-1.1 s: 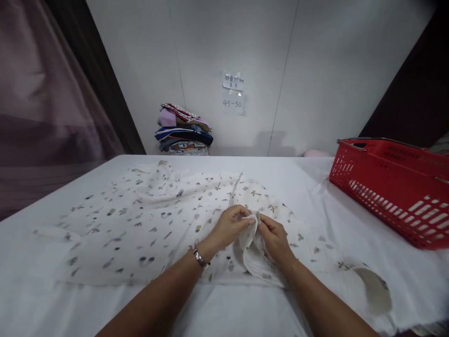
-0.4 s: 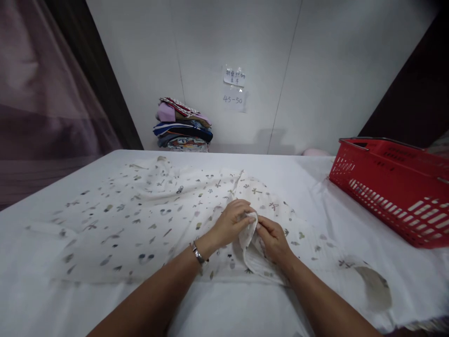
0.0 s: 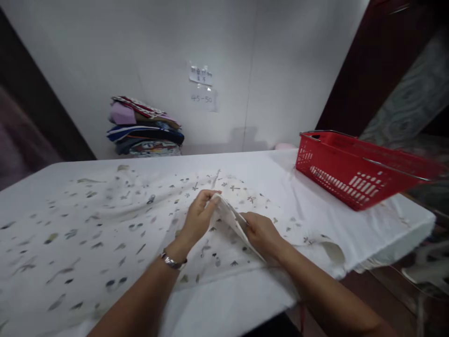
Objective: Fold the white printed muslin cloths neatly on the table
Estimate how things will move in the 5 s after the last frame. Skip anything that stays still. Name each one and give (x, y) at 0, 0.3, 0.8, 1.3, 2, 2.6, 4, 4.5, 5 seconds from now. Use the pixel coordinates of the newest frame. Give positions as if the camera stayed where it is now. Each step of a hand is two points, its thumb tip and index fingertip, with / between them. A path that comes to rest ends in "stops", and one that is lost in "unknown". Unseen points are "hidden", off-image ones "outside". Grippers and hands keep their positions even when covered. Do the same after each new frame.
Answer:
white printed muslin cloth: (151, 234) (152, 226) (149, 228) (148, 229) (144, 231) (144, 232) (160, 233) (214, 233) (211, 242)
left hand: (218, 198)/(218, 197) (202, 185)/(200, 184) (204, 187)/(202, 188) (206, 188)/(204, 189) (205, 188)/(204, 189) (204, 186)/(203, 189) (235, 219)/(241, 219) (211, 202)/(219, 200) (179, 238)/(194, 236)
right hand: (248, 226)/(236, 224) (315, 238)/(303, 225) (349, 248)/(338, 237) (339, 237)/(336, 237) (275, 233)/(272, 229) (276, 228)/(277, 229) (277, 232)/(274, 231) (361, 183)/(349, 180) (322, 178)/(322, 177)

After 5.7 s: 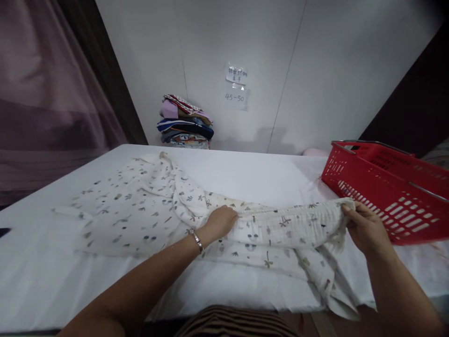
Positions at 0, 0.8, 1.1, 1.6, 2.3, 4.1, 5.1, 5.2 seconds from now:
white printed muslin cloth: (235, 236) (223, 233) (219, 233) (218, 233) (218, 228) (210, 229) (214, 226) (214, 225)
left hand: (238, 217)/(236, 225) (220, 217)/(214, 226) (216, 211)/(214, 214) (217, 213)/(215, 213) (211, 212)/(210, 218) (179, 221)/(192, 218) (199, 197)/(205, 194) (199, 197)/(204, 194)
right hand: (341, 207)/(342, 206) (344, 212)/(346, 210) (343, 213)/(345, 212) (343, 215)/(345, 213) (344, 210)/(346, 210) (260, 255)/(261, 263) (262, 260)/(261, 265) (262, 260)/(261, 265)

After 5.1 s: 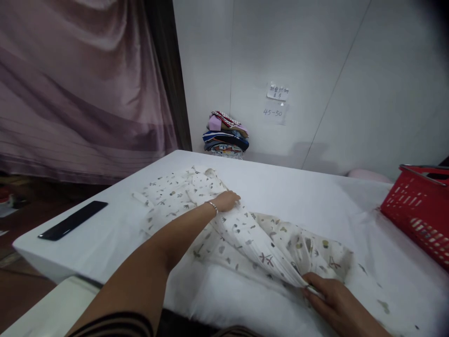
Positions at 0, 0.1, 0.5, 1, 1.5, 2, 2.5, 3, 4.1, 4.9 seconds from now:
white printed muslin cloth: (249, 236) (249, 235) (248, 235) (249, 240) (242, 241) (246, 244) (251, 245) (249, 244) (250, 236) (251, 239)
left hand: (235, 204)/(239, 201) (235, 203)/(239, 202) (235, 200)/(237, 202) (220, 196)/(227, 195) (198, 228)/(199, 232) (233, 244)/(235, 240) (243, 249)/(239, 248) (240, 251)/(234, 244) (246, 242)/(241, 251) (218, 190)/(215, 190)
right hand: (305, 290)/(302, 297) (305, 290)/(302, 297) (305, 290)/(304, 296) (315, 274)/(314, 281) (303, 255)/(301, 260) (306, 259)/(303, 263) (307, 262)/(305, 267) (305, 261)/(302, 262) (301, 258)/(297, 259) (435, 243)/(427, 235)

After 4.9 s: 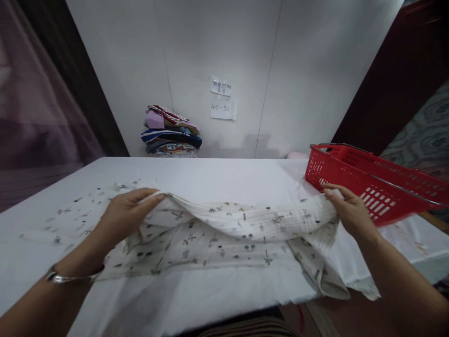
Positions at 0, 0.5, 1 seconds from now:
white printed muslin cloth: (210, 234) (227, 226) (223, 120)
left hand: (165, 196)/(163, 197) (159, 188)/(157, 192) (171, 45)/(170, 68)
right hand: (325, 192)/(323, 188) (340, 190)/(340, 190) (343, 65)/(340, 69)

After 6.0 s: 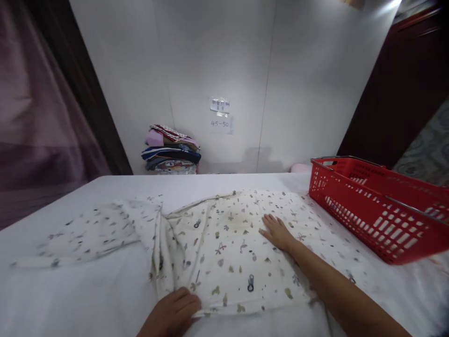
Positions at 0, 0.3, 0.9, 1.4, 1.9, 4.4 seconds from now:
white printed muslin cloth: (232, 245) (228, 249) (220, 248) (221, 251) (228, 253) (218, 262)
right hand: (264, 230)/(260, 218) (262, 232)/(258, 222) (206, 320)/(191, 309) (205, 322)/(198, 310) (205, 323)/(196, 310) (151, 322)/(143, 318)

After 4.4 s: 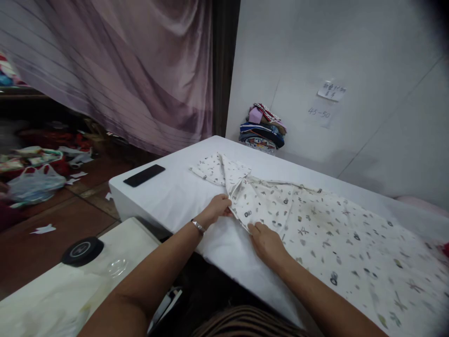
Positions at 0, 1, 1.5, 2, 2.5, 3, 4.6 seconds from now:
white printed muslin cloth: (312, 234) (262, 215) (246, 210) (250, 188) (252, 193) stops
left hand: (231, 203)/(233, 204) (220, 219)/(225, 214) (222, 223)/(224, 218) (206, 218)/(209, 216) (171, 186)/(166, 186) (171, 186)/(167, 187) unknown
right hand: (255, 237)/(248, 231) (239, 172)/(240, 174) (204, 164)/(197, 151) (188, 188)/(183, 183) (178, 182)/(175, 184) (184, 180)/(181, 184) (183, 184)/(175, 184)

